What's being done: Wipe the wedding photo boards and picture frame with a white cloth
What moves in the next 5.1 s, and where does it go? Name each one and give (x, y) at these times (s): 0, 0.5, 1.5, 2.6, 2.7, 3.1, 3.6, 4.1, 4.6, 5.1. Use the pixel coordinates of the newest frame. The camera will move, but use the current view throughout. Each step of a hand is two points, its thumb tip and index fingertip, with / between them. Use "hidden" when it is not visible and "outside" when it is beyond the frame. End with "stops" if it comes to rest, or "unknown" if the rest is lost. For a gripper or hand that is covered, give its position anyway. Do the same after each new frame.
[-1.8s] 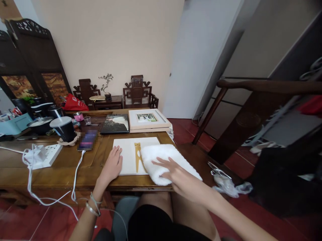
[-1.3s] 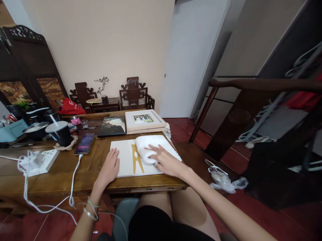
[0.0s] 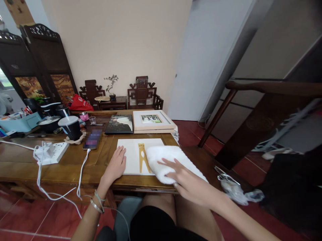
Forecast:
white folded cloth: (171, 163) (160, 141) (159, 141) (154, 162) (155, 168) (148, 147) (149, 155) (140, 164) (136, 137) (161, 142)
left hand: (125, 156)/(127, 150) (125, 156)/(127, 150) (125, 156)/(127, 150) (125, 156)/(127, 150) (125, 156)/(127, 150) (125, 156)/(127, 149) (125, 156)/(127, 150) (117, 146)/(120, 141) (126, 154)/(128, 150) (126, 155)/(127, 151)
right hand: (179, 184)/(164, 180) (160, 153)/(151, 149) (159, 154)/(150, 149) (153, 180)/(142, 176) (157, 188)/(144, 184) (146, 161)/(137, 156) (150, 170)/(140, 166) (139, 181)/(131, 179) (132, 145)/(126, 145) (160, 152)/(152, 151)

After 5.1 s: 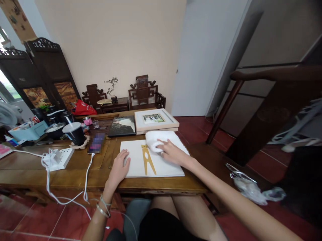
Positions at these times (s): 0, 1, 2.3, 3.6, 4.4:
white folded cloth: (164, 143) (170, 157) (167, 152) (164, 147) (155, 150)
right hand: (163, 153)/(155, 152) (174, 174)/(163, 171) (165, 163)/(158, 160) (160, 158)/(155, 157) (150, 162)/(144, 159)

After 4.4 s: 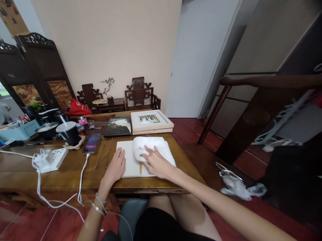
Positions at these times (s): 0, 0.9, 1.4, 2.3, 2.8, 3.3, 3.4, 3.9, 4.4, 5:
white folded cloth: (151, 150) (147, 160) (142, 145) (135, 149) (143, 148) (138, 138) (148, 139) (171, 165) (157, 142) (158, 144)
left hand: (125, 158)/(125, 151) (124, 158)/(126, 151) (124, 159)/(126, 151) (114, 148)/(117, 144) (124, 154)/(125, 150) (124, 155)/(125, 152) (124, 155)/(126, 152) (125, 158)/(126, 151) stops
right hand: (146, 162)/(140, 159) (143, 179)/(137, 175) (136, 159)/(132, 155) (128, 165)/(125, 159) (137, 159)/(134, 157) (132, 143)/(130, 143) (143, 142)/(140, 141) (176, 186)/(172, 189) (153, 151)/(149, 150) (156, 153)/(152, 153)

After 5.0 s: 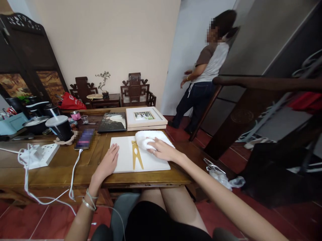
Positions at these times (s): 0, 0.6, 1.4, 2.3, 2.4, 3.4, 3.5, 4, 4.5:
white folded cloth: (152, 141) (157, 156) (163, 164) (160, 156) (159, 155) (157, 147) (153, 141) (159, 157) (148, 142)
right hand: (149, 149)/(145, 149) (159, 168)/(157, 169) (167, 183)/(163, 185) (161, 172)/(158, 174) (161, 171)/(159, 174) (154, 156)/(151, 158) (149, 147)/(148, 149) (161, 170)/(158, 173) (140, 146)/(138, 150)

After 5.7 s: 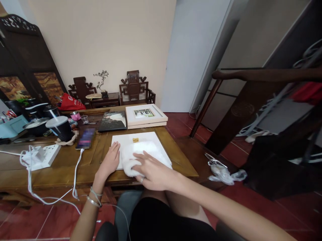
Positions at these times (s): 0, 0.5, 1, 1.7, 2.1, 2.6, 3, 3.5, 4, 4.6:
white folded cloth: (142, 157) (135, 144) (137, 141) (134, 151) (128, 135) (151, 134) (162, 155) (154, 136) (161, 152) (156, 140)
left hand: (119, 151)/(120, 145) (119, 153)/(122, 144) (119, 151)/(121, 145) (114, 145)/(115, 139) (121, 151)/(122, 145) stops
right hand: (139, 178)/(133, 175) (127, 161)/(124, 155) (132, 154)/(128, 151) (131, 165)/(130, 165) (120, 140)/(118, 141) (146, 137)/(145, 139) (166, 167)/(165, 171) (147, 146)/(144, 145) (158, 166)/(156, 166) (150, 148)/(151, 149)

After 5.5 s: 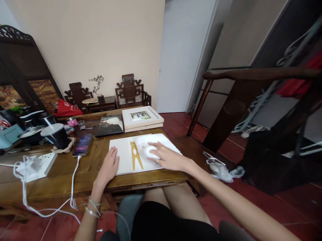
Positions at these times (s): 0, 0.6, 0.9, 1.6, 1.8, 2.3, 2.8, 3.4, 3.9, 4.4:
white folded cloth: (155, 147) (149, 139) (156, 151) (149, 140) (145, 142) (137, 149) (138, 156) (134, 144) (135, 152) (127, 160)
left hand: (119, 156)/(118, 149) (118, 156)/(118, 149) (119, 156)/(119, 149) (118, 156)/(118, 149) (118, 156)/(118, 149) (117, 156)/(118, 149) (117, 156)/(119, 149) (117, 156)/(119, 149) (117, 156)/(119, 149) (102, 148)/(107, 142)
right hand: (149, 159)/(150, 160) (141, 147)/(141, 146) (150, 165)/(150, 166) (140, 141)/(139, 143) (134, 149)/(133, 150) (129, 158)/(128, 157) (136, 175)/(128, 173) (129, 158)/(125, 154) (133, 163)/(128, 161) (122, 178)/(117, 173)

